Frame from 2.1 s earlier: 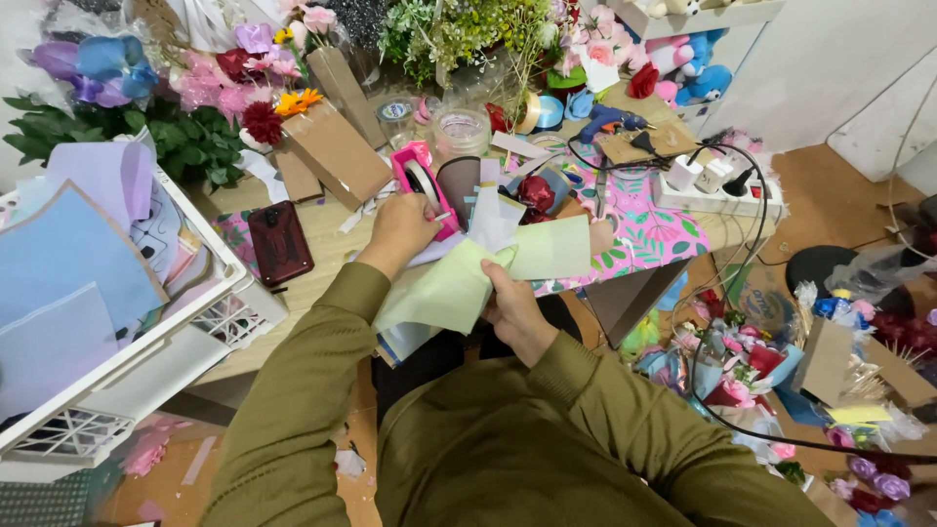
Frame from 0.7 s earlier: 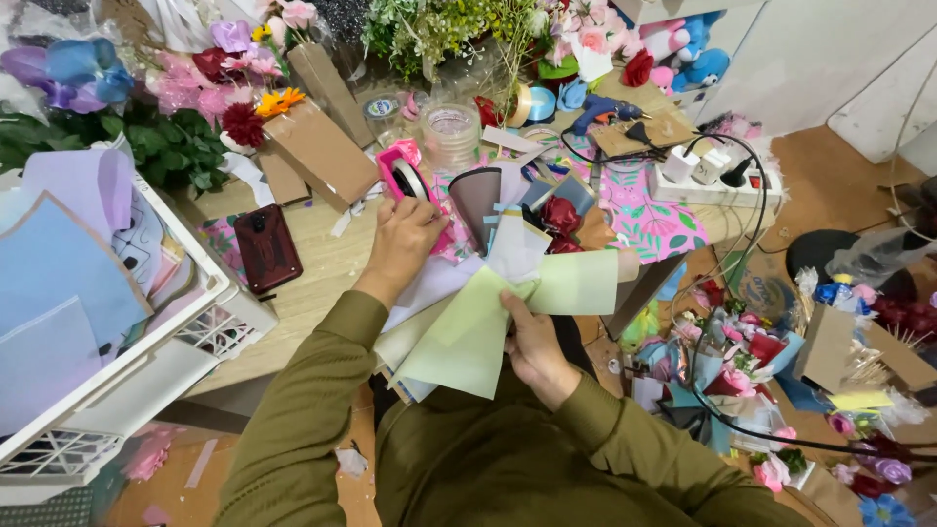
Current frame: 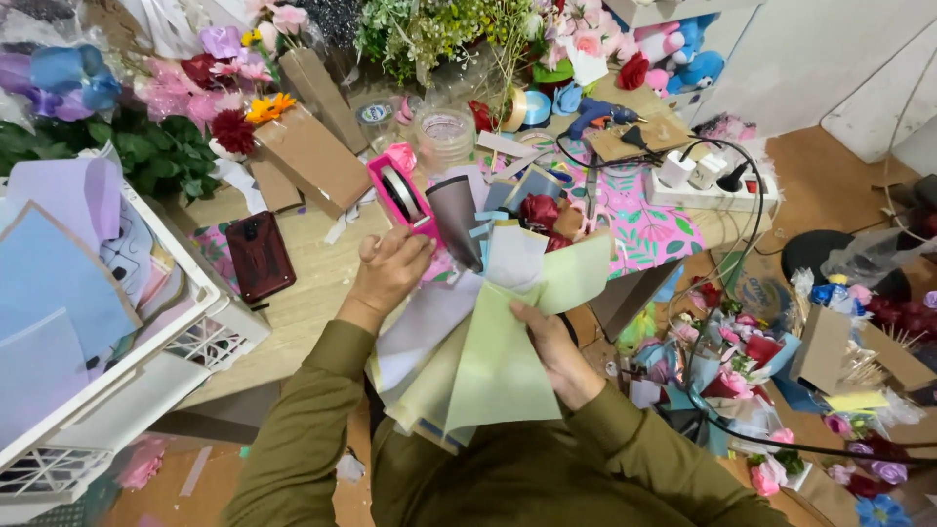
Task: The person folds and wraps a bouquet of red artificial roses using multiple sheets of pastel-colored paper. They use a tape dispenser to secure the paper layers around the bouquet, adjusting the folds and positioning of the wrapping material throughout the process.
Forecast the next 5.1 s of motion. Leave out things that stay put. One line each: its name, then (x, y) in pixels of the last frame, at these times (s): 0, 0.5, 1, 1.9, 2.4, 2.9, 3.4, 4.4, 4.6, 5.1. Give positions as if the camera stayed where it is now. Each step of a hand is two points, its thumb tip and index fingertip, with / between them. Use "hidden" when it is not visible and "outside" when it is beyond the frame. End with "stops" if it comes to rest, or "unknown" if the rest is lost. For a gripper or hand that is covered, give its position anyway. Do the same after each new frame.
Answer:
red rose bouquet wrapped in pastel paper: (501, 281) (486, 305) (447, 320) (436, 272) (434, 276) (443, 277) (437, 280) (419, 301) (422, 294) (334, 228)
left hand: (429, 250)/(429, 252) (403, 317)/(407, 322) (383, 344)/(392, 345) (397, 359)/(374, 306) (454, 316)/(414, 285) (451, 330)/(422, 312) (455, 324)/(420, 297) (416, 336)/(409, 296) (422, 336)/(411, 291) (374, 263)/(334, 248)
right hand: (510, 301)/(502, 308) (518, 343)/(507, 339) (492, 346)/(474, 332) (465, 304)/(460, 278) (461, 314)/(458, 255) (462, 321)/(458, 270) (476, 317)/(477, 285) (486, 329)/(466, 288) (465, 327)/(459, 260) (503, 291)/(490, 257)

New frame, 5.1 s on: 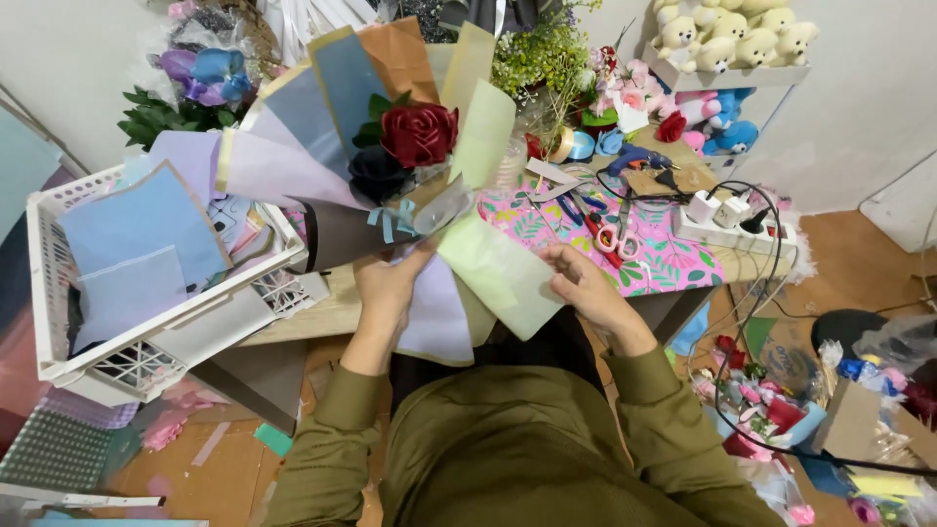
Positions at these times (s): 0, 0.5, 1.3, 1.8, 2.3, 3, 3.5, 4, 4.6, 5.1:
red rose bouquet wrapped in pastel paper: (417, 205) (401, 223) (402, 251) (398, 257) (404, 260) (431, 220) (468, 237) (494, 259) (507, 274) (529, 257)
left hand: (445, 236)/(411, 224) (424, 243)/(395, 232) (435, 269)/(419, 283) (432, 273)/(419, 282) (435, 267)/(423, 283) (452, 256)/(402, 266) (478, 281)/(432, 242) (517, 292)/(473, 256) (494, 307)/(471, 267) (488, 280)/(486, 257)
right hand: (547, 278)/(538, 253) (553, 294)/(548, 272) (557, 298)/(554, 311) (517, 332)/(516, 321) (500, 348)/(496, 345) (593, 284)/(576, 278) (546, 290)/(536, 254) (505, 298)/(528, 239) (535, 309)/(522, 257) (564, 290)/(543, 244)

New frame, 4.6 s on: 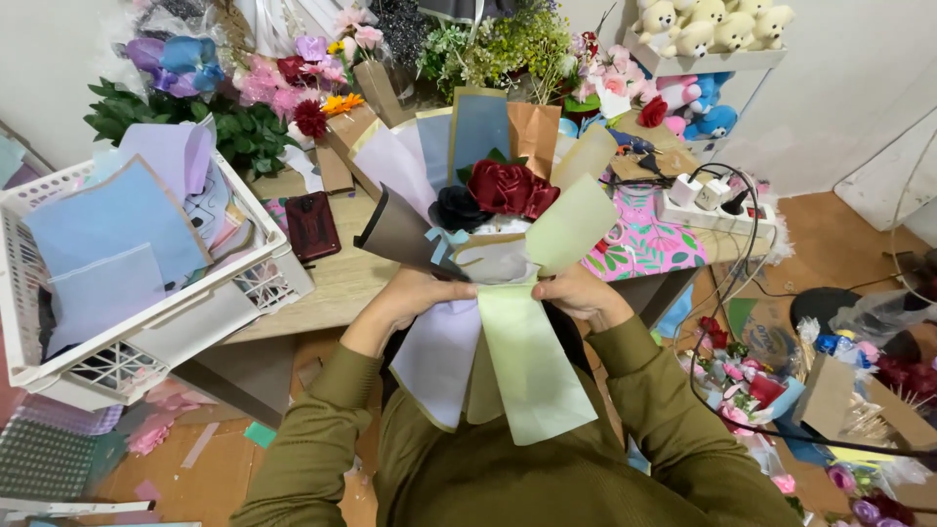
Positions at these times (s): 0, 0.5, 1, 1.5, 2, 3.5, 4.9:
red rose bouquet wrapped in pastel paper: (490, 261) (512, 243) (503, 246) (534, 193) (534, 172) (527, 77) (492, 95)
pink tape dispenser: (448, 184) (448, 184) (448, 184) (448, 184) (448, 184) (426, 154) (423, 184)
left hand: (479, 293)/(455, 255) (472, 267)/(469, 244) (461, 288)/(440, 269) (432, 246)/(430, 218) (424, 276)/(411, 247) (460, 208)/(391, 179) (453, 216)/(394, 195)
right hand: (520, 294)/(506, 243) (547, 275)/(526, 230) (537, 275)/(523, 223) (563, 221)/(555, 171) (561, 198)/(556, 165) (556, 100)/(551, 90) (521, 102)/(521, 113)

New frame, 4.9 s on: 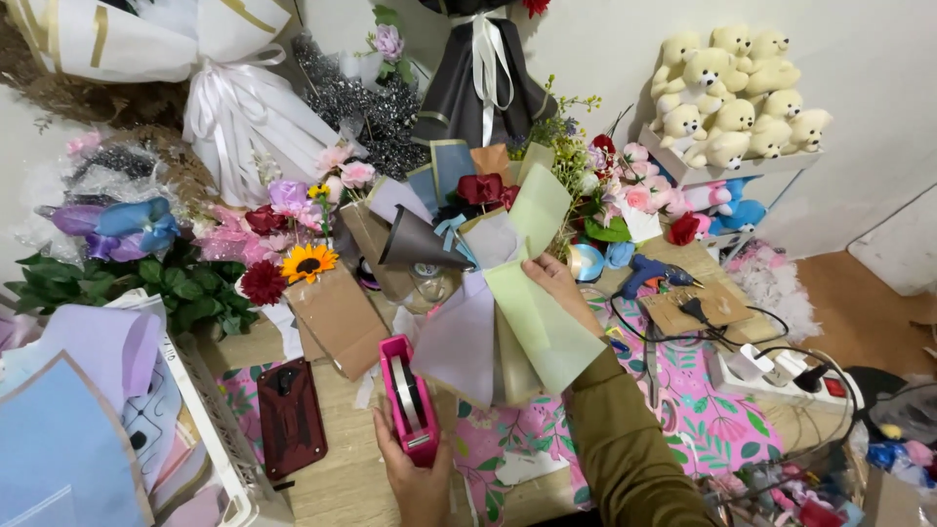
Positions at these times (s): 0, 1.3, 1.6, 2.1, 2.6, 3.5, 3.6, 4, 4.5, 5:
red rose bouquet wrapped in pastel paper: (490, 268) (480, 301) stops
pink tape dispenser: (408, 398) (389, 414) stops
small translucent white paper sheet: (32, 509) (32, 509) outside (47, 515) outside (450, 472) (457, 473) (483, 478) (485, 473) (487, 492)
left hand: (448, 439)/(372, 408) outside outside outside outside outside/(350, 461) (429, 507)/(444, 490) (478, 507)/(480, 480) outside/(461, 490) (456, 486)/(466, 470)
right hand: (525, 263)/(524, 270) (461, 491)/(445, 496) (459, 486)/(451, 488) (466, 483)/(453, 481) (459, 489)/(451, 485) (474, 491)/(466, 474) (478, 489)/(476, 454) (476, 518)/(472, 450) (484, 503)/(480, 452) (489, 491)/(504, 425)

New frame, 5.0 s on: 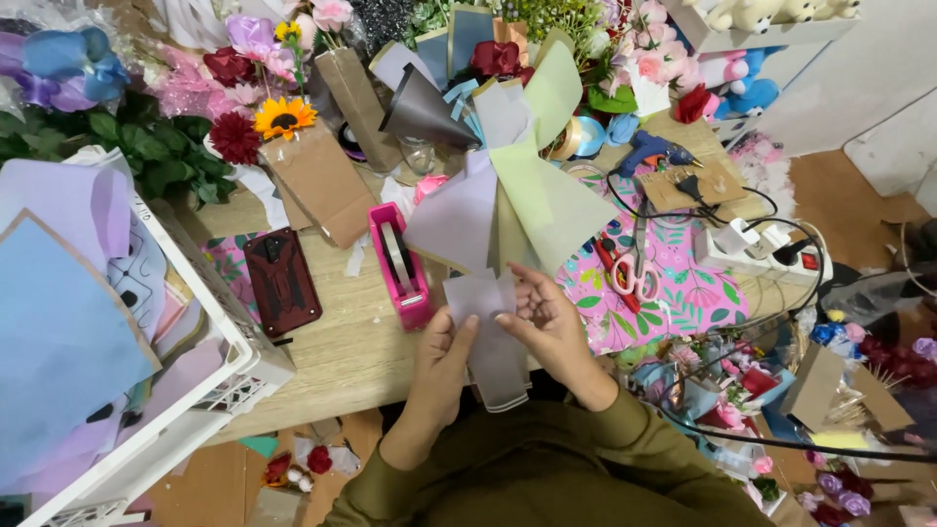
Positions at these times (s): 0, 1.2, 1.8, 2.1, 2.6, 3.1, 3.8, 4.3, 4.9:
small translucent white paper sheet: (489, 337) (508, 320) (528, 323) (542, 326) (557, 321) (562, 316) (581, 337) (580, 338) (619, 327)
left hand: (470, 313)/(480, 302) (490, 305)/(489, 301) (498, 301)/(494, 298) (516, 301)/(513, 294) (525, 285)/(520, 287) (535, 289)/(531, 286) (532, 288)/(536, 294) (555, 296)/(560, 285) (497, 155)/(449, 162)
right hand: (500, 321)/(515, 265) (516, 307)/(516, 282) (519, 287)/(512, 290) (525, 289)/(519, 291) (549, 278)/(546, 275) (546, 286)/(542, 279) (545, 295)/(541, 282) (552, 299)/(552, 296) (617, 286)/(621, 285)

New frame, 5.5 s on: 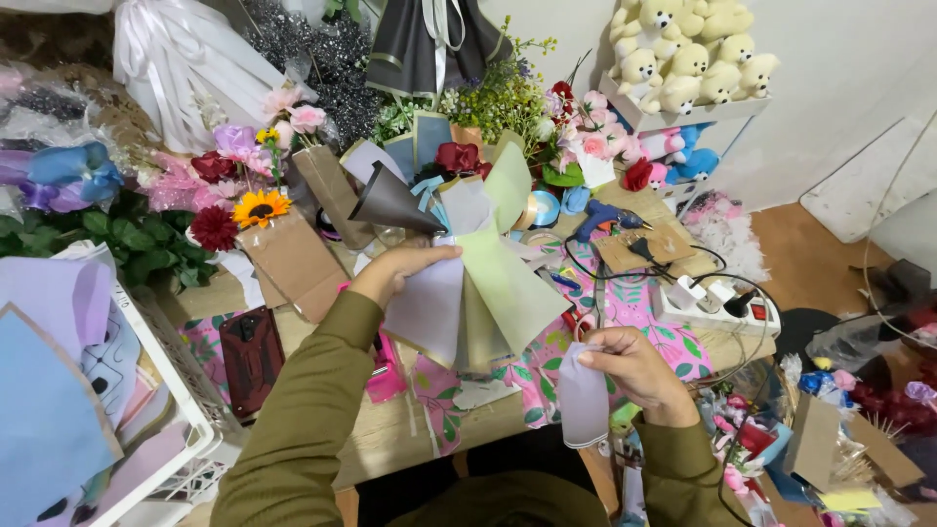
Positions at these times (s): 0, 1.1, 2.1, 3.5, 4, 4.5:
red rose bouquet wrapped in pastel paper: (461, 239) (446, 238) (438, 232) stops
small translucent white paper sheet: (583, 395) (571, 399) (83, 387) outside hidden hidden
blue paper sheet with gold border: (44, 417) (44, 417) (44, 417) outside outside hidden
left hand: (453, 255)/(433, 254) (449, 241)/(425, 245) (48, 387)/outside outside outside outside
right hand: (580, 358)/(585, 358) (578, 352)/(573, 347) (346, 400)/(329, 389) (372, 410)/(361, 409) stops

